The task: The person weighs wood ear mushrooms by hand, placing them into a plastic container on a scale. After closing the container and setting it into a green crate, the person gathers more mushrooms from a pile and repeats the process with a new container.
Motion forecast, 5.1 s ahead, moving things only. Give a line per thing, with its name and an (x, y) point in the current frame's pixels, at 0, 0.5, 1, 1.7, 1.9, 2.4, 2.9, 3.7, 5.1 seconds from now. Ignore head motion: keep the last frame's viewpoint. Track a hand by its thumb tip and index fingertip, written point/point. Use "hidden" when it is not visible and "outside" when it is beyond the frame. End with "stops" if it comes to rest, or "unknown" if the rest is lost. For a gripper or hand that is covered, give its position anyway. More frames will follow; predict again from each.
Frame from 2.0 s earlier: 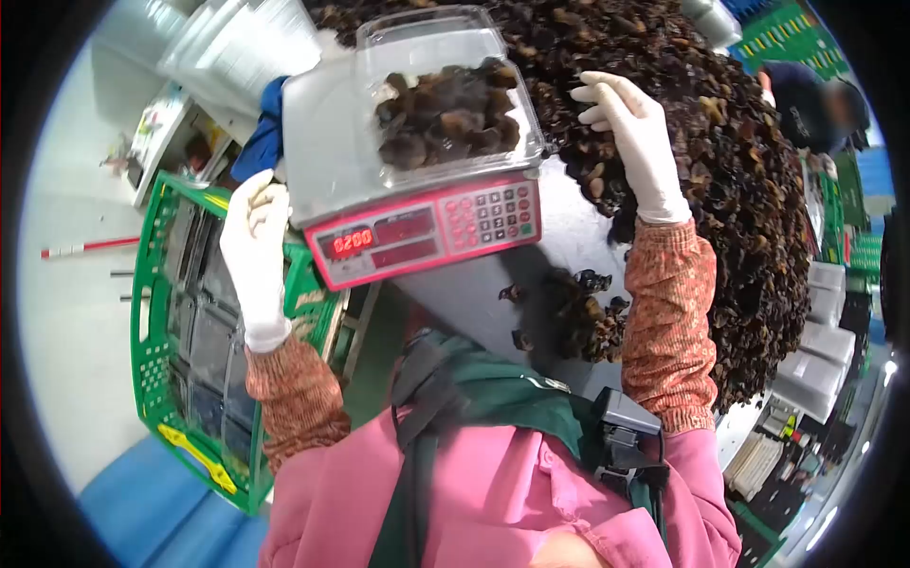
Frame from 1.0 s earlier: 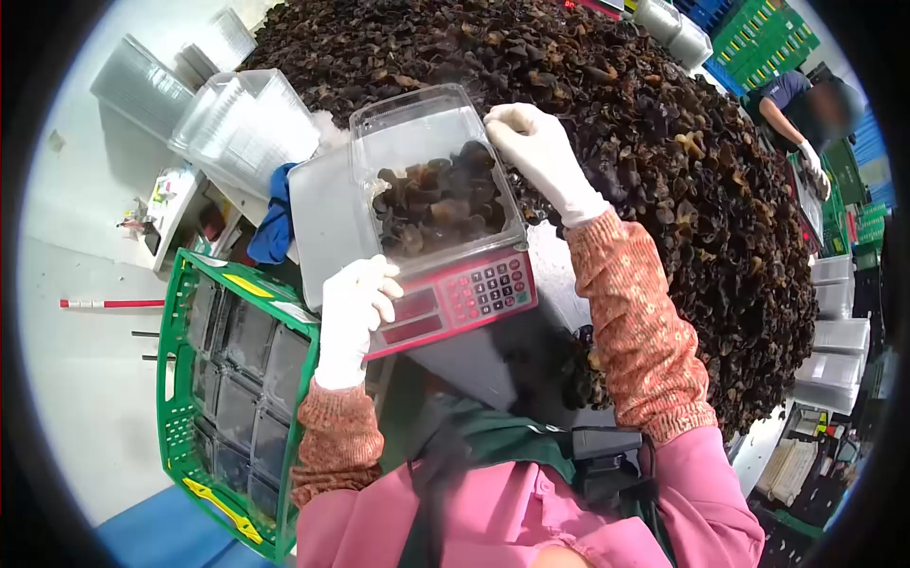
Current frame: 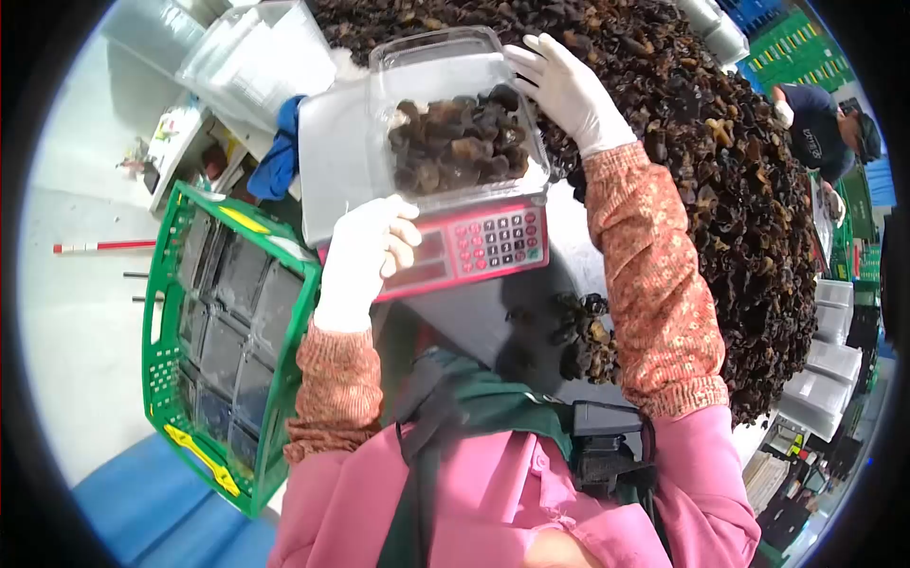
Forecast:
clear plastic clamshell container: (455, 128) (452, 148) (447, 155) (228, 282) (233, 270) hidden hidden hidden hidden
clear plastic clamshell container: hidden hidden hidden hidden hidden hidden (306, 58) (460, 140) (460, 140)
left hand: (387, 198)/(406, 215) (372, 194)/(398, 217) (385, 208)/(399, 223) (222, 336)/(239, 337) (236, 324)/(228, 340) (246, 50)/(240, 50) (284, 48)/(280, 38) (519, 369)/(553, 300) (562, 361)/(606, 291)
right hand: (545, 37)/(517, 41) (540, 167)/(546, 167) (536, 182)/(535, 182) (497, 232)/(483, 205) (576, 259)/(561, 241) (698, 372)/(695, 352) (642, 373)/(667, 357) (574, 398)/(630, 353) (595, 366)/(641, 320)

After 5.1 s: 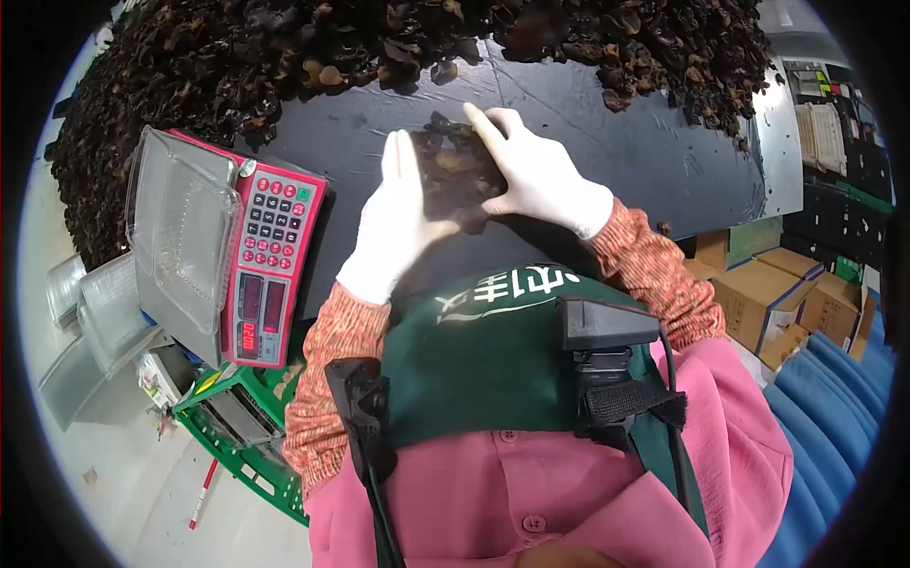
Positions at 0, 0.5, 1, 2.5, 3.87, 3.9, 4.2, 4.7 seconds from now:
handful of wood ear mushrooms: (455, 170) (440, 144) (171, 245) (185, 252) stops
left hand: (453, 225)/(402, 130) (452, 186)/(420, 114) (191, 271)/(137, 235) (428, 210)/(425, 189) (387, 235)/(356, 193) (399, 236)/(369, 194) (412, 234)/(376, 194) (431, 244)/(375, 198)
right hand: (488, 196)/(472, 107) (454, 165)/(439, 114) (178, 234)/(158, 207) (485, 174)/(475, 155) (531, 164)/(516, 134) (545, 163)/(535, 132) (599, 139)/(614, 107) (474, 252)/(449, 227)

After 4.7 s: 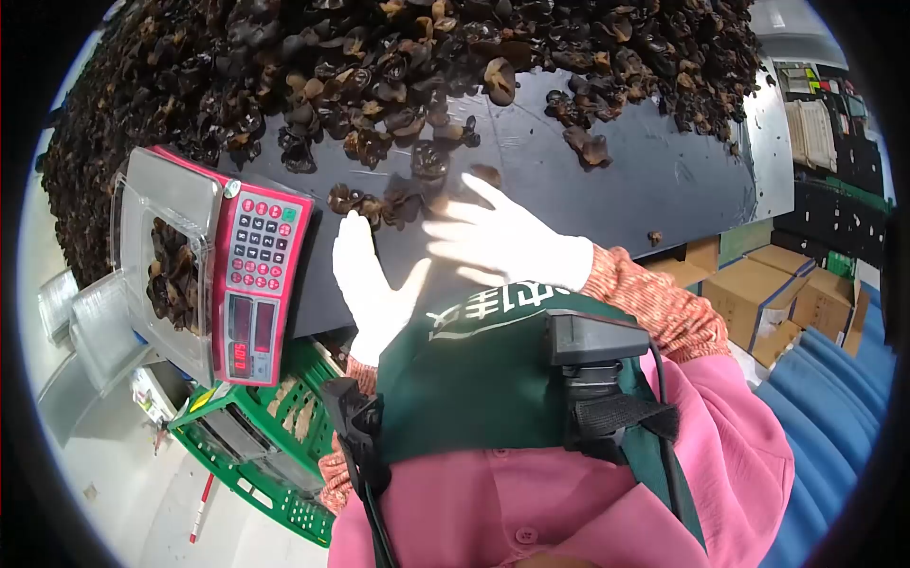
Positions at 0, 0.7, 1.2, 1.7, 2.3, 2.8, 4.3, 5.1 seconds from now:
left hand: (419, 261)/(361, 217) (415, 262)/(355, 220) (381, 224)/(346, 188) (426, 258)/(404, 219) (445, 264)/(380, 205) (446, 266)/(376, 206) (441, 266)/(377, 207) (411, 292)/(354, 222)
right hand: (463, 269)/(438, 245) (416, 215)/(407, 204) (631, 269)/(629, 236) (502, 229)/(493, 196) (461, 174)/(445, 151) (439, 226)/(433, 206) (587, 147)/(592, 133) (470, 264)/(445, 192)

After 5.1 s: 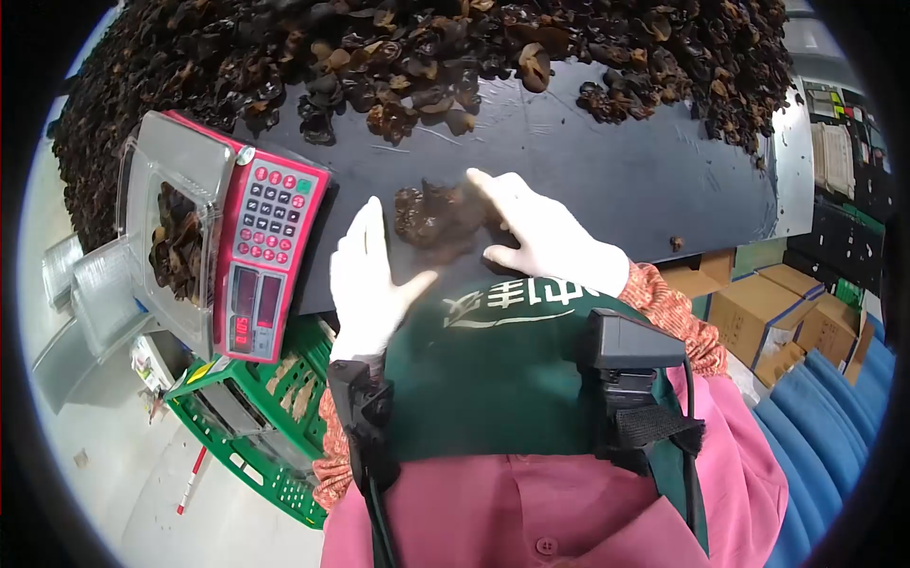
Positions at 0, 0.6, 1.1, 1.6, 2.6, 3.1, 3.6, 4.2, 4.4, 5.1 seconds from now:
handful of wood ear mushrooms: (438, 217) (433, 232) (172, 257) (178, 246) (178, 246) hidden hidden hidden hidden hidden
left hand: (425, 277)/(372, 198) (438, 248)/(399, 195) (186, 276)/(111, 261) (159, 319)/(123, 314) (144, 323)/(134, 318) (400, 231)/(351, 186) (420, 226)/(378, 178) unknown
right hand: (491, 252)/(471, 174) (446, 235)/(426, 192) (172, 262)/(145, 249) (307, 130)/(297, 102) (434, 98)/(421, 66) (425, 153)/(409, 112) (464, 125)/(463, 76) (619, 142)/(620, 118) (612, 136)/(610, 115) (506, 125)/(503, 105)

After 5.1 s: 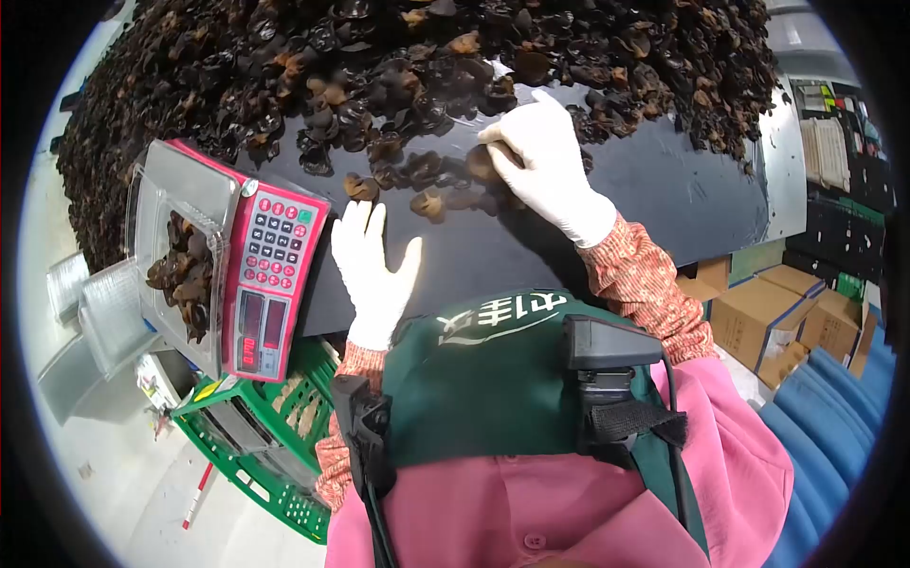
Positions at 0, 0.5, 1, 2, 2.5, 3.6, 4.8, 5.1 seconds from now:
few wood ear mushroom pieces: hidden (478, 147) (422, 206) (158, 277) hidden hidden hidden hidden
brown wood ear mushroom piece: (428, 206) (428, 206) (421, 220) (406, 252) (140, 384) hidden hidden hidden
left hand: (411, 242)/(381, 206) (410, 244)/(380, 209) (413, 243)/(381, 208) (403, 280)/(396, 274) (163, 387)/(151, 393) (179, 377)/(168, 376) (199, 350)/(222, 348) (203, 355)/(222, 347)
right hand: (491, 153)/(488, 135) (489, 135)/(482, 124) (438, 213)/(420, 199) (175, 258)/(156, 264) (269, 165)/(235, 147) (357, 162)/(331, 144) (111, 207)/(126, 200) (216, 240)/(235, 236)

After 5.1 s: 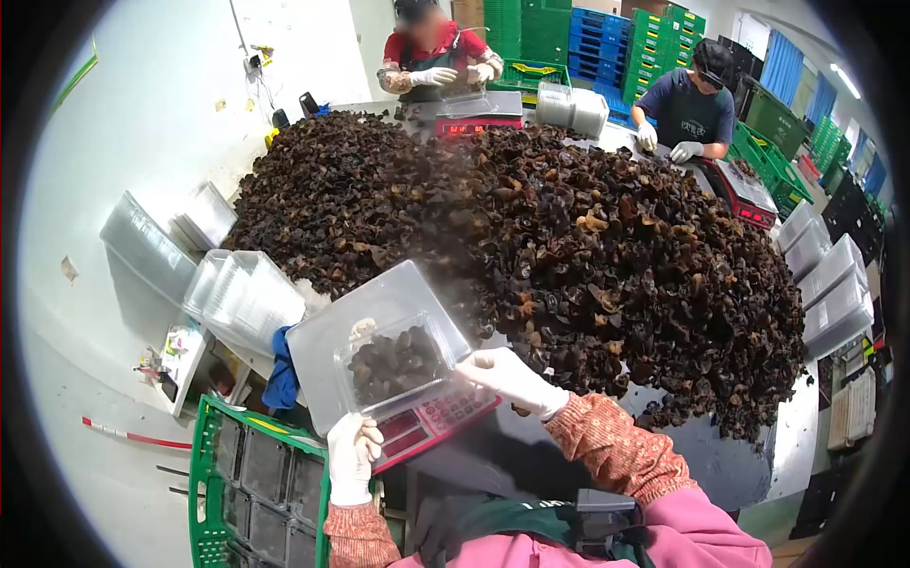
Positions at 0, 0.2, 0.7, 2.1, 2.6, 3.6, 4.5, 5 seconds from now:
clear plastic clamshell container: (395, 361) (394, 364) (358, 404) hidden hidden hidden hidden hidden
clear plastic clamshell container: hidden hidden hidden hidden (244, 291) (414, 342) stops
small bunch of wood ear mushrooms: (590, 436) (590, 436) (590, 436) (590, 436) (590, 436) (564, 442) (571, 444) hidden
left hand: (348, 412)/(367, 421) (355, 411)/(367, 420) (340, 446)/(358, 443) (242, 345)/(227, 326) (222, 295)/(218, 293) (491, 445)/(498, 415) (558, 479)/(565, 421) unknown
right hand: (457, 369)/(458, 376) (452, 371)/(452, 370) (438, 385)/(441, 389) (560, 430)/(548, 421) (652, 444)/(644, 434) (599, 459)/(600, 445) (626, 438)/(629, 418) (616, 447)/(614, 426)

